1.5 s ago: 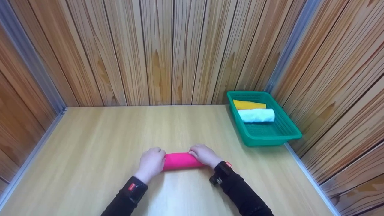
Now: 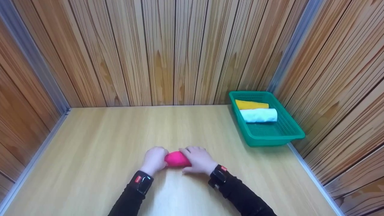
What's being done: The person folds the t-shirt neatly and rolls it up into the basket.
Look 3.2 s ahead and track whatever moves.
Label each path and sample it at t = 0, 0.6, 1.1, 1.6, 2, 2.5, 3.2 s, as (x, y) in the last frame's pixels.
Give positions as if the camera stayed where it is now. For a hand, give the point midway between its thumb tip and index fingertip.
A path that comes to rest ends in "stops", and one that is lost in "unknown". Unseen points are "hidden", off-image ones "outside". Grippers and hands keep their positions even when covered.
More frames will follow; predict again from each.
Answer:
rolled pink t-shirt: (181, 159) (180, 159) (181, 160) (189, 161) (215, 158) (254, 137) (272, 119)
left hand: (169, 162) (170, 162) (171, 163) (169, 166) (158, 165) (146, 163) (141, 154)
right hand: (183, 160) (184, 159) (188, 161) (197, 161) (220, 159) (258, 136) (278, 116)

